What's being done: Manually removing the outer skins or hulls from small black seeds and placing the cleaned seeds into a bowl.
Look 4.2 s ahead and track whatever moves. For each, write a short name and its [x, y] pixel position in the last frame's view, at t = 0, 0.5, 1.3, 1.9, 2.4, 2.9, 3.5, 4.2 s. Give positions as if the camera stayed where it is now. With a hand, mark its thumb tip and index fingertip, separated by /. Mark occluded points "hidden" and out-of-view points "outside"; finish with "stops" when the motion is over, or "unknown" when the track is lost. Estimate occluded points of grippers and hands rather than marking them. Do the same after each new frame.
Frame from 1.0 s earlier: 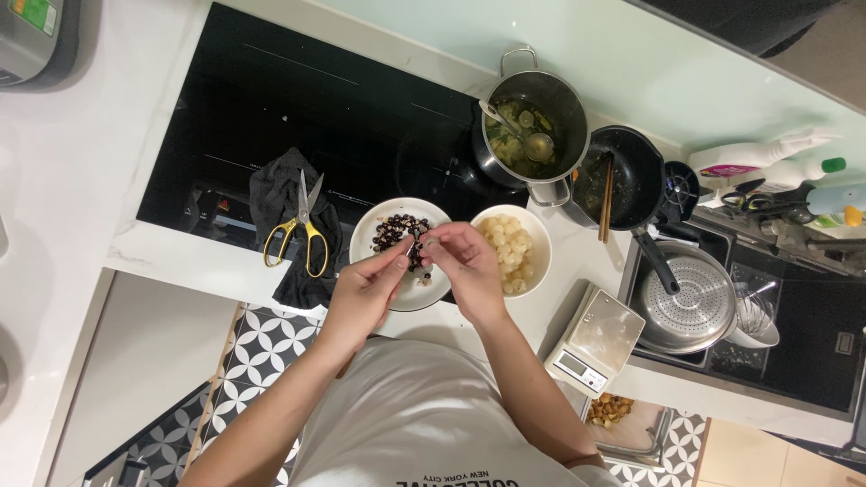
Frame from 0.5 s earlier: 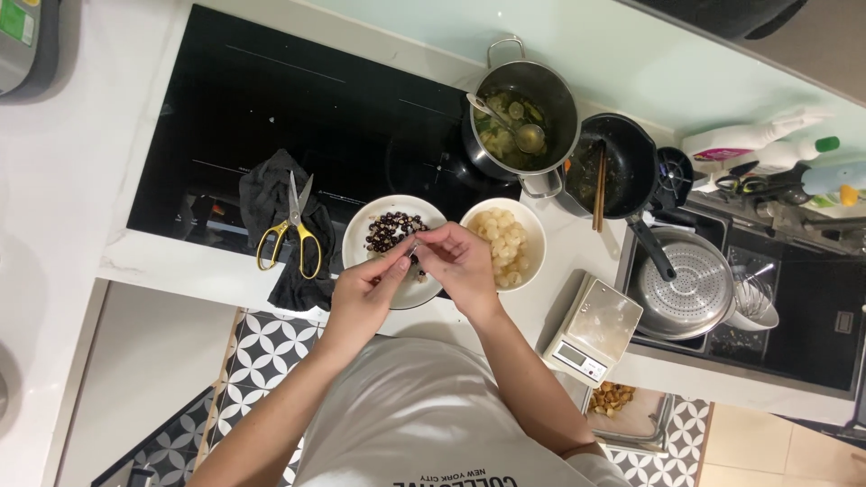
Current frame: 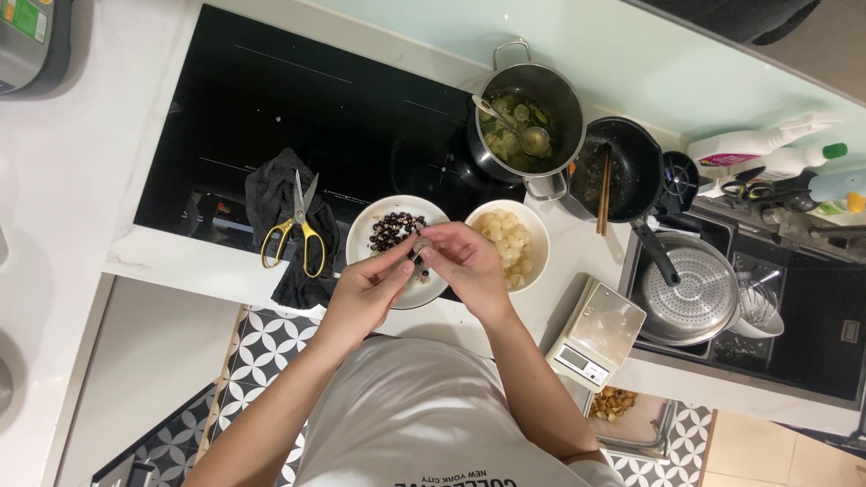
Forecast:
small metal blade tool: [411, 253] [410, 255] [400, 253] [393, 252] [412, 252] [396, 259] [382, 265] [415, 271]
yellow-handled scissors: [299, 221] [299, 221] [299, 221] [299, 221] [299, 221] [299, 221] [299, 221] [303, 245]
left hand: [409, 266]/[415, 237] [406, 270]/[411, 241] [368, 272]/[364, 255] [385, 262]/[391, 243] [408, 268]/[413, 238] [338, 292]/[338, 263] [379, 283]/[363, 247] [312, 285]/[283, 268]
right hand: [425, 252]/[422, 233] [431, 252]/[425, 241] [471, 238]/[477, 233] [406, 254]/[400, 239] [422, 257]/[423, 240] [449, 230]/[449, 220] [411, 295]/[409, 277] [301, 267]/[305, 250]

